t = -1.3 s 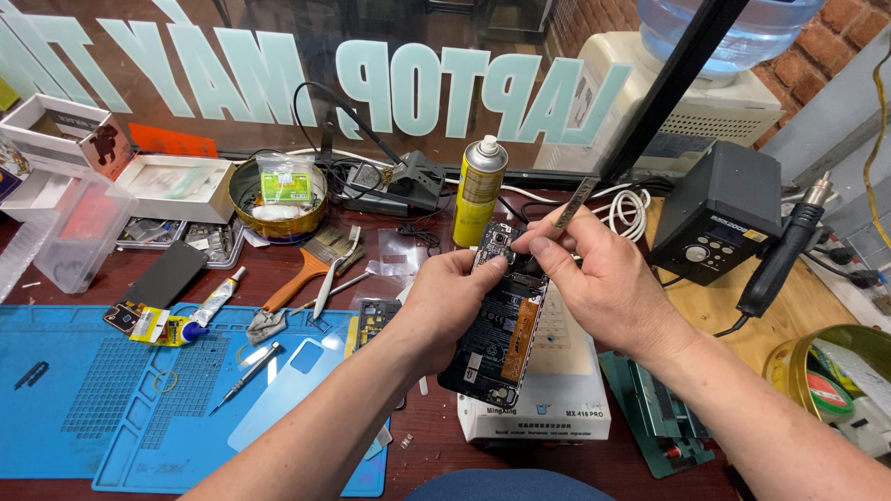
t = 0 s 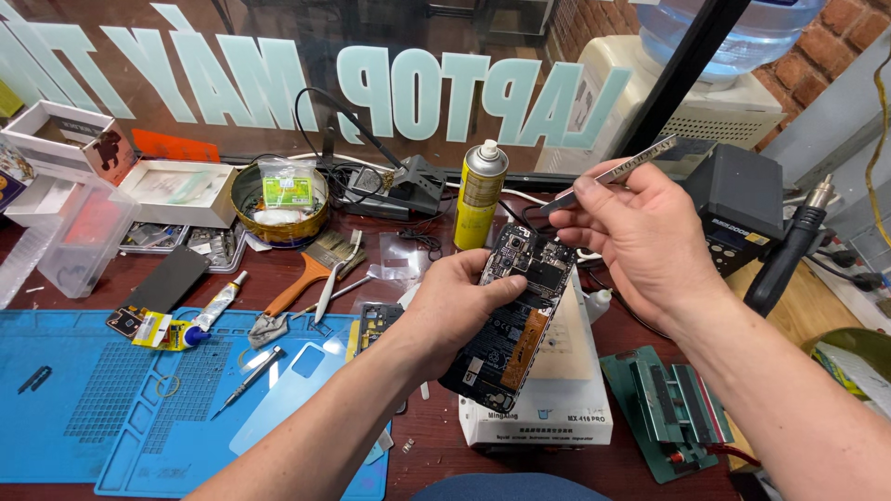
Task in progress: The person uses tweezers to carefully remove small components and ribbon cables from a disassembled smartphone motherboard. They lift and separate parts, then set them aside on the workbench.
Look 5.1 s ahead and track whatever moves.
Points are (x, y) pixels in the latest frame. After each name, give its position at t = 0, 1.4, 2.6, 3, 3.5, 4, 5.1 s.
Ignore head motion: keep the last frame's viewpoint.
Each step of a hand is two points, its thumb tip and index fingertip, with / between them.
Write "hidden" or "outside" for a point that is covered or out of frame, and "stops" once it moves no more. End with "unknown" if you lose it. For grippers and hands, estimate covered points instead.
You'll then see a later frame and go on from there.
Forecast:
flat metal pry tool: (607, 175) (600, 198) (611, 194) (626, 210) (613, 217) (606, 217) (621, 220)
right hand: (587, 185)/(581, 183) (564, 212)/(559, 201) (579, 203)/(575, 192) (596, 218)/(589, 208) (579, 227)/(573, 222) (577, 220)/(570, 218) (590, 225)/(584, 220)

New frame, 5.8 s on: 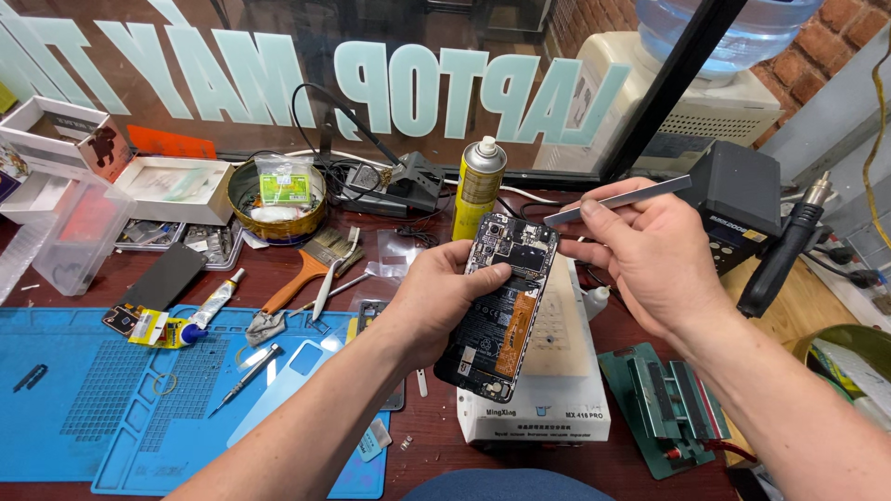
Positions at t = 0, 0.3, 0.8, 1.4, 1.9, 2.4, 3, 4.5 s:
disassembled smartphone: (497, 309) (497, 310) (496, 311) (495, 308) (513, 296) (517, 292) (515, 287) (523, 292)
flat metal pry tool: (617, 200) (624, 206) (604, 225) (612, 212) (613, 225) (613, 227) (604, 227) (575, 255)
left hand: (509, 269)/(518, 262) (509, 268)/(516, 262) (508, 266)/(517, 262) (506, 264)/(510, 260) (508, 255)/(512, 244) (505, 251)/(513, 239) (507, 253)/(511, 239) (505, 264)/(507, 241)
right hand: (592, 201)/(584, 198) (593, 207)/(588, 204) (577, 224)/(577, 220) (582, 214)/(579, 212) (587, 220)/(567, 214) (584, 220)/(563, 214) (572, 229)/(561, 217) (556, 254)/(540, 249)

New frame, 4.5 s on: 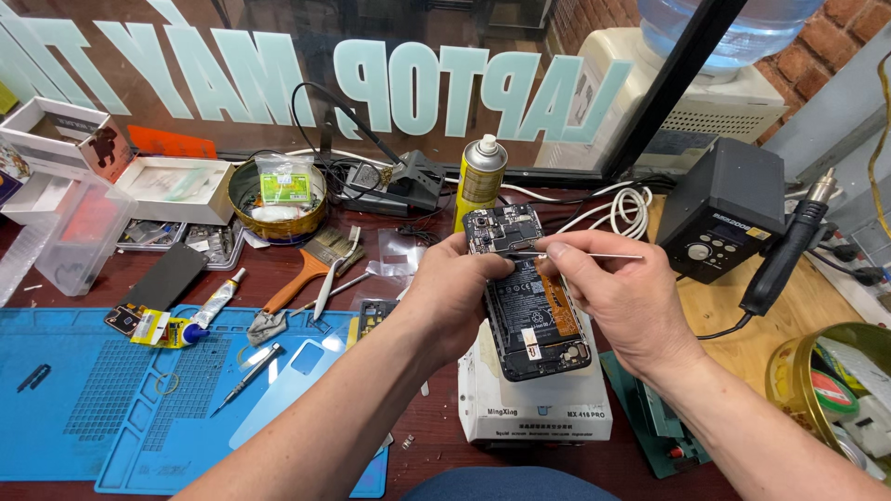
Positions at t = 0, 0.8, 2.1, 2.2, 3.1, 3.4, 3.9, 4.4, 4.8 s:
disassembled smartphone: (525, 292) (526, 294) (528, 300) (528, 300) (523, 301) (523, 301) (515, 302) (492, 298) (500, 240)
flat metal pry tool: (576, 255) (576, 258) (578, 263) (578, 263) (569, 269) (569, 272) (584, 265) (562, 241) (571, 230)
left hand: (507, 264)/(508, 240) (509, 262)/(512, 238) (514, 270)/(520, 237) (516, 269)/(518, 238) (509, 270)/(515, 244) (511, 270)/(516, 245) (503, 270)/(518, 235) (510, 277)/(512, 256) (458, 194)/(451, 198)
right hand: (557, 254)/(542, 248) (560, 257)/(541, 247) (562, 262)/(546, 253) (562, 265)/(544, 254) (552, 276)/(534, 259) (551, 278)/(535, 264) (572, 264)/(554, 250) (570, 225)/(555, 235) (574, 216)/(546, 223)

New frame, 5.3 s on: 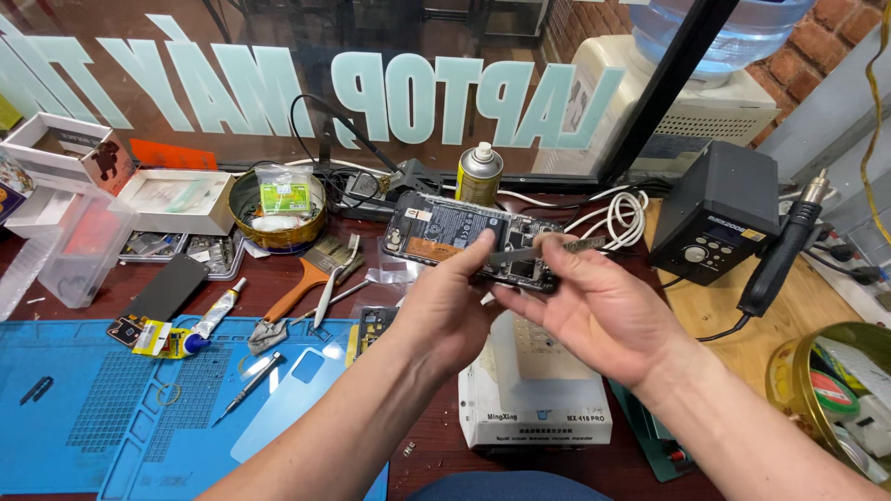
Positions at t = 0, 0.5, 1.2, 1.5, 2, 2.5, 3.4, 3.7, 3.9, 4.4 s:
disassembled smartphone: (473, 242) (496, 242) (494, 245) (494, 243) (485, 237) (485, 239) (484, 235) (484, 236) (483, 238) (316, 273)
flat metal pry tool: (547, 250) (633, 198) (618, 210) (615, 205) (624, 216) (622, 221) (637, 216) (646, 222) (638, 229) (463, 279)
left hand: (486, 226)/(503, 236) (499, 235)/(518, 230) (501, 238)/(518, 230) (497, 237)/(514, 231) (487, 228)/(498, 221) (487, 231)/(496, 224) (486, 223)/(503, 220) (485, 225)/(501, 222) (486, 228)/(504, 223) (339, 277)/(337, 264)
right hand: (554, 235)/(532, 237) (625, 194)/(609, 191) (602, 211)/(590, 211) (598, 204)/(583, 205) (607, 214)/(590, 210) (593, 221)/(581, 217) (621, 214)/(606, 210) (625, 218)/(608, 213) (608, 228)/(593, 226) (479, 267)/(472, 266)

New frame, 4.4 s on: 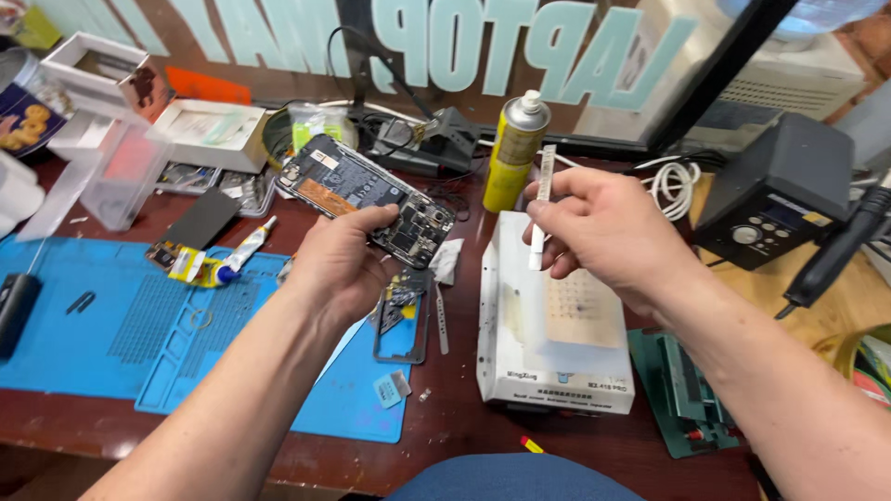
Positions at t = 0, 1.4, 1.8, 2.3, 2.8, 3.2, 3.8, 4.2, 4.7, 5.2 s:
disassembled smartphone: (366, 200) (434, 200) (442, 190) (450, 188) (460, 185) (469, 179) (475, 172) (484, 167) (477, 168) (483, 203)
flat metal pry tool: (542, 207) hidden (529, 306) stops
metal tweezers: hidden (572, 260) (578, 266) (578, 262) (581, 241) (608, 256) (615, 253) (591, 232) (566, 234) (599, 188)
left hand: (389, 207)/(387, 195) (443, 202)/(456, 197) (458, 197)/(464, 182) (467, 197)/(468, 181) (475, 195)/(479, 177) (480, 187)/(485, 176) (485, 178)/(490, 162) (494, 167)/(502, 165) (482, 153)/(526, 177) (487, 188)/(517, 204)
right hand: (536, 213)/(527, 212) (551, 223)/(532, 228) (545, 231)/(520, 225) (546, 230)/(524, 226) (545, 232)/(535, 233) (559, 222)/(551, 242) (561, 219)/(549, 234) (553, 230)/(549, 242) (544, 235)/(541, 219) (583, 190)/(581, 183)

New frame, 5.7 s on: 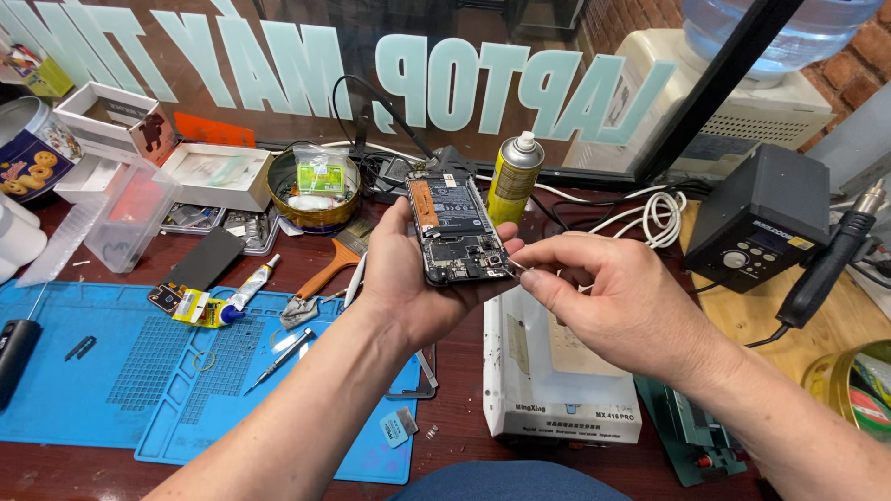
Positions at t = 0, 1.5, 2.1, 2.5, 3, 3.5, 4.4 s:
disassembled smartphone: (458, 228) (460, 221) (464, 222) (461, 212) (463, 207) (460, 202) (465, 212)
metal tweezers: (553, 280) (499, 287) (503, 283) (504, 284) (503, 280) (503, 288) (495, 295)
left hand: (406, 199)/(483, 201) (402, 204)/(490, 195) (402, 190)/(493, 195) (403, 188)/(490, 188) (404, 180)/(497, 185) (407, 183)/(488, 172) (423, 195)/(499, 184)
right hand: (528, 280)/(514, 259) (485, 287)/(479, 261) (485, 277)/(477, 259) (482, 278)/(474, 260) (484, 276)/(475, 254) (487, 287)/(480, 268) (492, 303)/(484, 283)

